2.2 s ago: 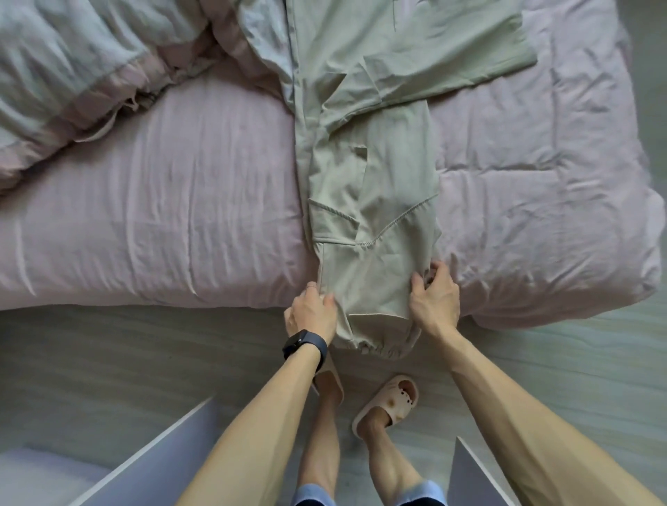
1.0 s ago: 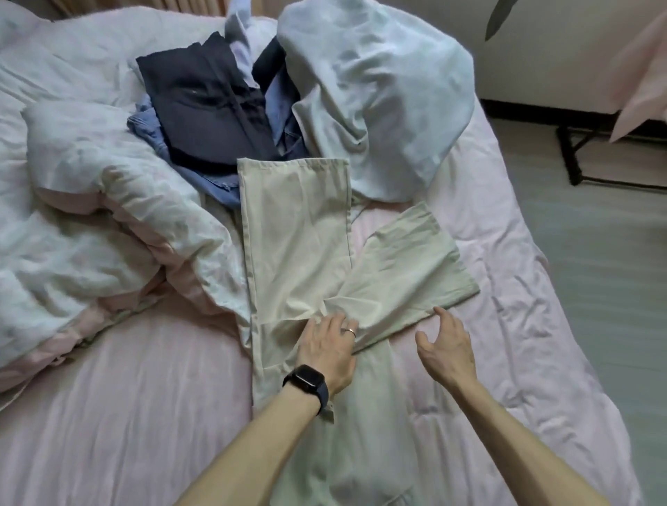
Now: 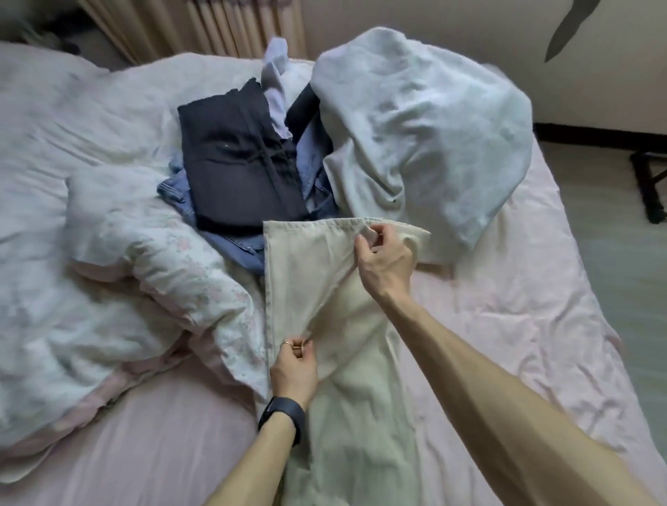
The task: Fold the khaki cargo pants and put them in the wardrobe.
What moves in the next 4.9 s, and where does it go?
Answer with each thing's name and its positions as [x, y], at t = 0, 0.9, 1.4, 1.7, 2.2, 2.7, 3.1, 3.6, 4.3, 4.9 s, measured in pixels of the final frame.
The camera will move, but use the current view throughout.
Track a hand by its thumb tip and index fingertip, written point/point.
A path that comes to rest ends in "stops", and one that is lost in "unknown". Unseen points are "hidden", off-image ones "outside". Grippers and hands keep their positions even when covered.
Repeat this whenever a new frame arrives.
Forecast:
khaki cargo pants: [349, 396] [324, 340] [329, 323] [328, 300] [335, 371] [341, 406] [346, 454] outside outside outside
left hand: [309, 341]/[308, 346] [262, 236]/[258, 233] [269, 210]/[258, 203] [268, 192]/[252, 178] [300, 364]/[297, 333] outside outside outside outside outside
right hand: [361, 234]/[364, 236] [372, 231]/[375, 230] [383, 205]/[381, 199] [370, 181]/[377, 171] [390, 385]/[401, 357] outside outside outside outside outside

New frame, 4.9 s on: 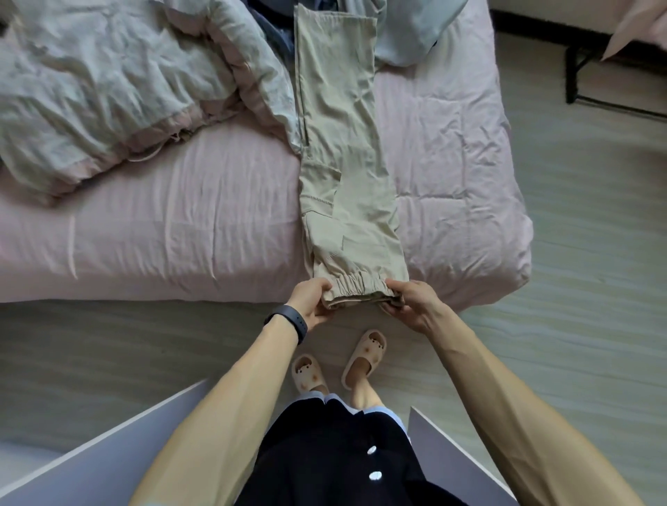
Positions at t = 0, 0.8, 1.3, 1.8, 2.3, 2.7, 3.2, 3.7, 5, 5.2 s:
khaki cargo pants: [346, 167] [351, 134] [355, 169] [365, 154] [353, 127] [341, 116] [340, 115] [343, 117] [346, 128] [346, 130]
left hand: [331, 290]/[334, 288] [330, 236]/[338, 215] [334, 287]/[334, 281] [337, 119]/[336, 121] [329, 83]/[327, 89] [317, 70]/[318, 70] [313, 62]/[315, 62] [332, 91]/[327, 70] [325, 195]/[337, 187] [324, 194]/[330, 196]
right hand: [382, 284]/[384, 282] [387, 247]/[391, 237] [393, 294]/[389, 285] [394, 122]/[400, 120] [374, 94]/[367, 89] [359, 76]/[356, 72] [351, 66]/[347, 63] [342, 88]/[344, 70] [378, 202]/[365, 185] [377, 197]/[365, 192]

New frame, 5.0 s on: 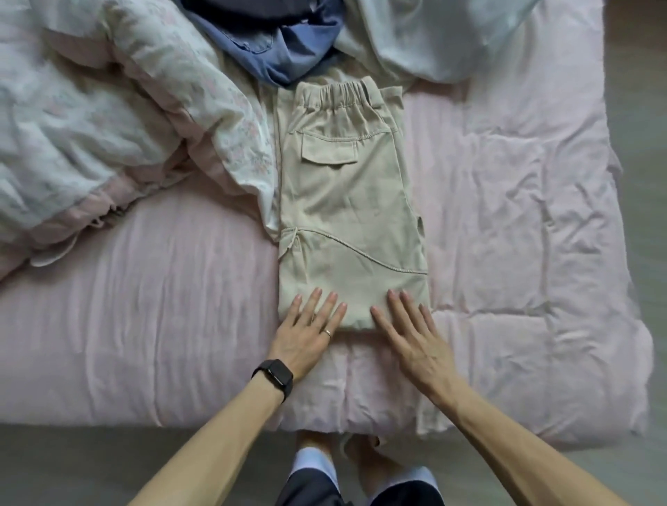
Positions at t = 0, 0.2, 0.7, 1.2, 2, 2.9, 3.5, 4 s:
khaki cargo pants: [351, 209] [351, 213] [358, 300] [351, 239] [347, 230] [345, 224] stops
left hand: [316, 329]/[336, 306] [315, 324]/[327, 314] [317, 409]/[354, 374] [291, 188]/[314, 166] [338, 227]/[336, 191] [336, 245]/[301, 205] [337, 256]/[319, 209] [323, 259]/[329, 244]
right hand: [401, 334]/[381, 305] [399, 330]/[380, 311] [442, 401]/[393, 380] [400, 193]/[385, 172] [357, 214]/[362, 181] [364, 241]/[399, 204] [376, 250]/[375, 221] [371, 253]/[366, 229]

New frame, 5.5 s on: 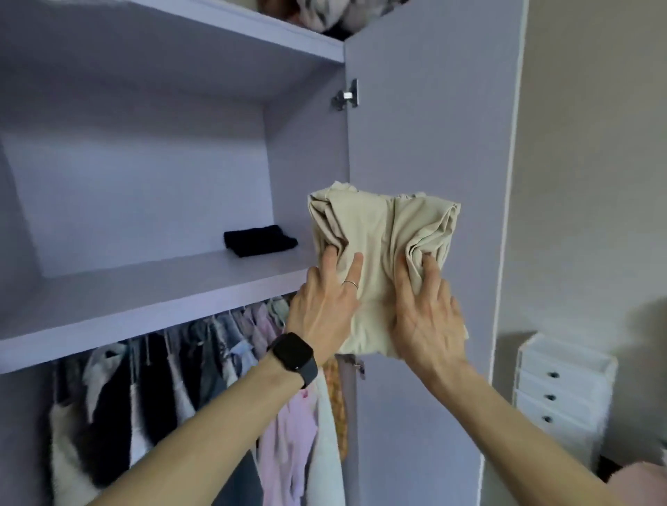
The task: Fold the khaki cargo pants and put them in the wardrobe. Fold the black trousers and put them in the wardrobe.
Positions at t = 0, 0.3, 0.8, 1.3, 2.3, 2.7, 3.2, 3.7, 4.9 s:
khaki cargo pants: [384, 266] [273, 225] [194, 223] [184, 245] [190, 260] [183, 246] [179, 244] [172, 241] hidden
left hand: [357, 305]/[350, 257] [261, 256]/[252, 217] [181, 238]/[179, 214] [181, 251]/[166, 244] [184, 246]/[172, 241] [185, 245]/[176, 239] [191, 264]/[176, 249] [214, 266]/[215, 251] outside
right hand: [417, 301]/[410, 260] [307, 250]/[299, 218] [219, 232]/[210, 211] [199, 253]/[199, 244] [183, 247]/[181, 240] [183, 241]/[182, 237] [189, 250]/[189, 246] [231, 266]/[219, 253] unknown

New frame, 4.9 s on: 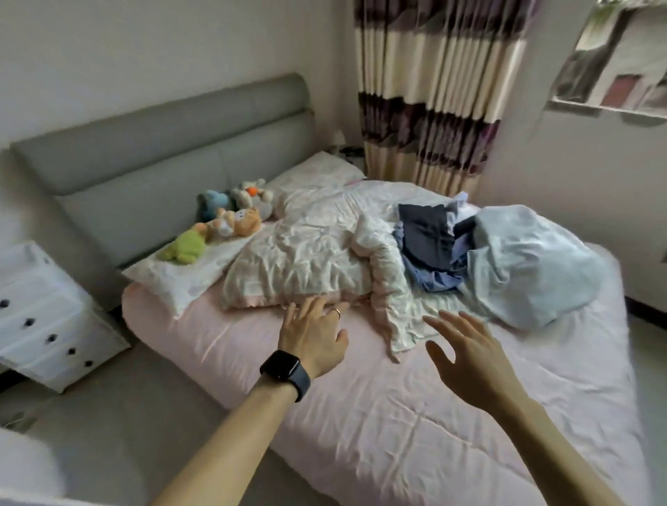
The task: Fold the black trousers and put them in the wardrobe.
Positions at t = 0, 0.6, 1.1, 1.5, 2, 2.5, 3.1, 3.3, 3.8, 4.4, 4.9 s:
black trousers with paper tag: [427, 235] [427, 235] [427, 235] [427, 235] [422, 218] [446, 223] [465, 371] [456, 372] [448, 390] [450, 391] [454, 422]
left hand: [344, 328]/[345, 300] [396, 244]/[401, 228] [406, 227]/[410, 214] [401, 257]/[402, 246] [395, 261]/[395, 248] [436, 220]/[442, 198] [462, 319]/[455, 319] [443, 334]/[442, 334] [383, 382]/[386, 372] [395, 398]/[384, 394] [388, 462]/[393, 428]
right hand: [427, 344]/[424, 315] [463, 261]/[467, 242] [439, 246]/[445, 233] [418, 261]/[431, 251] [432, 237]/[433, 239] [467, 202]/[464, 201] [529, 308]/[531, 310] [525, 345]/[532, 344] [414, 442]/[421, 450] [418, 429]/[417, 434] outside

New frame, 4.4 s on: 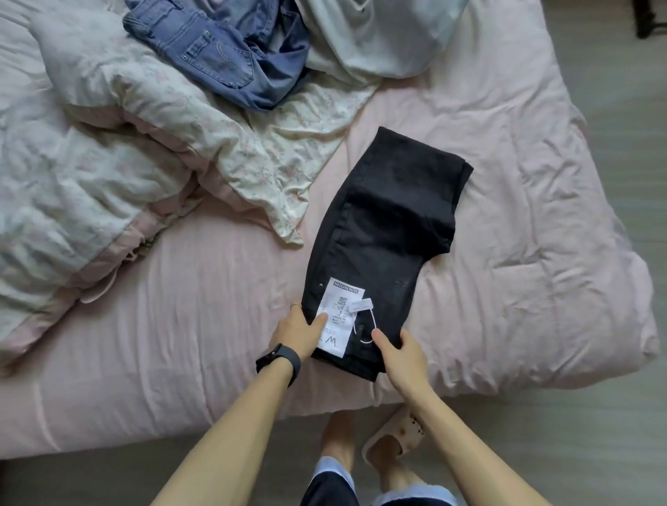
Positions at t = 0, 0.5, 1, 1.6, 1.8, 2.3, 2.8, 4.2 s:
black trousers with paper tag: [380, 245] [406, 279] [405, 278] [406, 276] [406, 276] [413, 288] [409, 287] [445, 292]
left hand: [324, 313]/[308, 316] [365, 389]/[345, 347] [368, 369]/[351, 356] [353, 386]/[378, 350] [358, 375]/[373, 357] [422, 349]/[395, 315] [403, 286]/[393, 268] [413, 321]/[428, 320]
right hand: [374, 330]/[376, 334] [440, 392]/[467, 356] [417, 380]/[438, 344] [464, 405]/[443, 355] [448, 402]/[444, 368] [451, 307]/[460, 314] [436, 383]/[460, 369] [538, 325]/[551, 295]

